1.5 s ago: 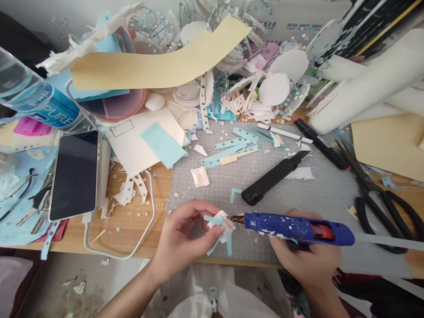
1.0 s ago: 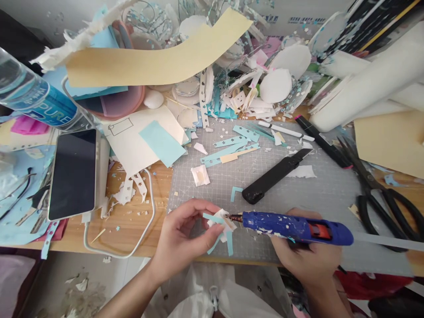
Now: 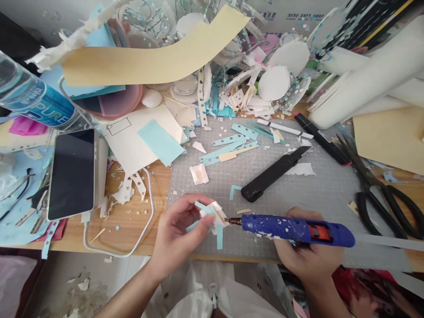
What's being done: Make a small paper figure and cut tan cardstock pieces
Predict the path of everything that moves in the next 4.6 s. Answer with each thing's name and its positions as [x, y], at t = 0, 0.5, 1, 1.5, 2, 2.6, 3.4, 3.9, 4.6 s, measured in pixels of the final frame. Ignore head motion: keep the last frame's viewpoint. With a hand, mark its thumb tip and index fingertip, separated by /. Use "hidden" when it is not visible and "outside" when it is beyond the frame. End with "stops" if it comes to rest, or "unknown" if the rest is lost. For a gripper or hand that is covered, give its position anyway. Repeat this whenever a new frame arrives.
blue hot glue gun: [295, 230] [297, 231] [296, 235] [295, 235] [390, 214] [380, 217] stops
white paper figure with blue strips: [215, 217] [215, 217] [218, 222] [219, 220] [215, 212] [214, 214] [214, 223] [215, 224] [213, 227]
left hand: [213, 212]/[214, 206] [213, 212]/[213, 206] [218, 219]/[218, 211] [217, 218]/[218, 211] [211, 209]/[206, 201] [209, 209]/[207, 200] [210, 223]/[209, 212] [212, 222]/[212, 213] [209, 224]/[209, 216]
right hand: [278, 220]/[283, 228] [281, 220]/[286, 231] [273, 221]/[287, 235] [272, 221]/[285, 233] [345, 211]/[368, 217] [319, 250]/[320, 250] [242, 209]/[236, 208] [240, 205]/[233, 204] [241, 208]/[235, 211]

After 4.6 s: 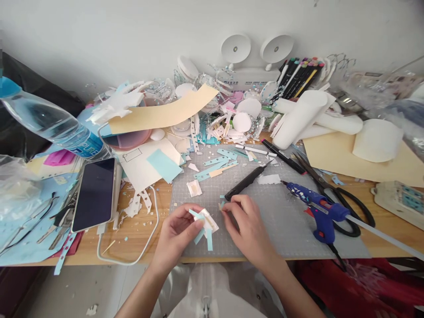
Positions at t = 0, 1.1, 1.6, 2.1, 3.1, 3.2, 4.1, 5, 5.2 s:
white paper figure with blue strips: [206, 223] [192, 224] [151, 218] [112, 212] [224, 234] [224, 234] [223, 233] stops
small tan cardstock strip: hidden [246, 201] [254, 208] [253, 206] [231, 225] [231, 226] [234, 228] [226, 222] [226, 222]
thin wooden toothpick piece: hidden hidden hidden [247, 205] [272, 197] stops
left hand: [203, 219]/[204, 215] [188, 219]/[188, 213] unknown
right hand: [228, 211]/[224, 214] [253, 208]/[244, 200] [257, 212]/[255, 212] [255, 206]/[256, 202] [233, 229]/[237, 228] [232, 230]/[235, 228] [235, 225]/[236, 219] [230, 224]/[231, 223] [231, 223]/[231, 224]

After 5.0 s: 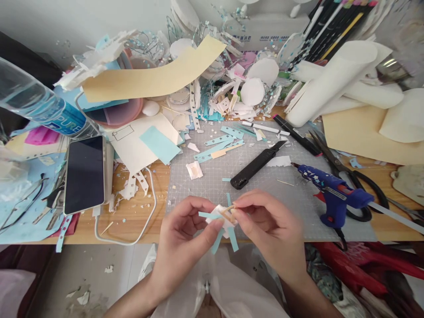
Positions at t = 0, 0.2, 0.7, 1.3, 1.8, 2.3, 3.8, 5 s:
right hand: [234, 211]/[235, 211] [234, 210]/[235, 212] [235, 212]/[232, 213] [232, 213]/[228, 215] [248, 205]/[234, 193] [243, 216]/[232, 215] [236, 209]/[236, 215] [234, 219]/[230, 197]

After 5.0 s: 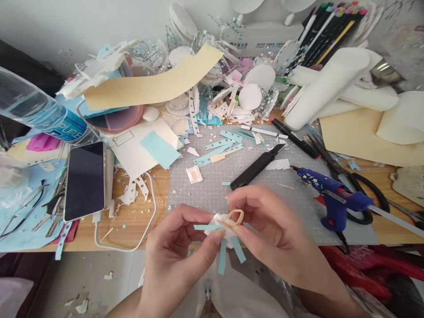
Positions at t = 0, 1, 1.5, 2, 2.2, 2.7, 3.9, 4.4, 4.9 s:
white paper figure with blue strips: [227, 229] [212, 220] [211, 223] [218, 227] [219, 229] [217, 228] [217, 229] [214, 219] [213, 223]
small tan cardstock strip: [236, 215] [222, 203] [222, 206] [231, 216] [234, 223] [229, 226] [228, 226] [223, 217] [222, 219]
left hand: [220, 229]/[216, 223] [208, 214]/[196, 212] [208, 217]/[197, 215] [212, 222]/[209, 215] [215, 226]/[215, 218] [212, 226]/[213, 215] [215, 232]/[218, 221] [215, 215]/[213, 213] [212, 217]/[210, 216]

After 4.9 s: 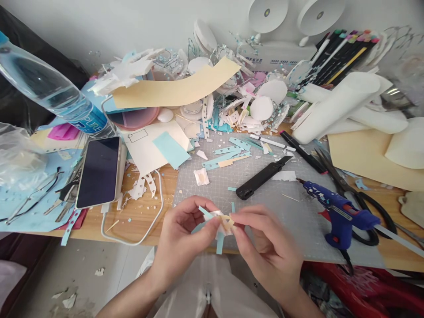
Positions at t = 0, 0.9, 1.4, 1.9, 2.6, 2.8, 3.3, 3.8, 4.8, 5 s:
white paper figure with blue strips: [221, 223] [222, 216] [217, 207] stops
small tan cardstock strip: [228, 222] [228, 208] [220, 197] stops
small white square with tan patch: [201, 177] [201, 177] [201, 177] [201, 177] [200, 175] [215, 184] [226, 218] [217, 205] [216, 201] [216, 202]
left hand: [219, 218]/[217, 217] [221, 204]/[217, 206] [225, 213]/[213, 204] [200, 207]/[200, 192] [205, 177]/[203, 173] [221, 185]/[209, 185] [224, 219]/[224, 219] [199, 226]/[209, 221] [211, 227]/[219, 211] [211, 227]/[219, 210]
right hand: [236, 229]/[231, 222] [233, 213]/[232, 209] [255, 200]/[245, 192] [254, 205]/[251, 201] [258, 206]/[253, 198] [261, 222]/[258, 216] [243, 224]/[241, 227] [229, 223]/[220, 223] [225, 219]/[215, 219] [227, 217]/[216, 222]

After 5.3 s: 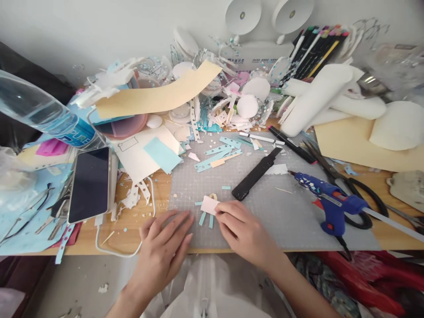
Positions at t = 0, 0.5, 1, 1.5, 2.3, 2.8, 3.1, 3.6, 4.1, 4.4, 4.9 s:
blue hot glue gun: [333, 200] [333, 200] [333, 200] [333, 200] [333, 200] [333, 200] [333, 200] [333, 200] [334, 202] [370, 209] [302, 206]
small white square with tan patch: [210, 205] [209, 207] [209, 207] [209, 205] [215, 213] [217, 206] [209, 210] [191, 215] [188, 220] [202, 230] hidden
left hand: [185, 235]/[197, 219] [199, 238]/[208, 217] [201, 237]/[200, 224] [191, 226]/[194, 208] [211, 217]/[208, 216] [210, 215]/[204, 208] [208, 217]/[201, 205] [183, 215]/[186, 207] [179, 216]/[190, 208] [206, 238]/[207, 217] [215, 236]/[223, 220]
right hand: [222, 218]/[215, 226] [222, 219]/[214, 229] [221, 219]/[216, 230] [221, 219]/[217, 229] [228, 222]/[226, 214] [223, 213]/[223, 212] [213, 223]/[212, 207] [263, 224]/[255, 214] [317, 210]/[343, 218] [343, 213]/[350, 208] [282, 207]/[292, 207]

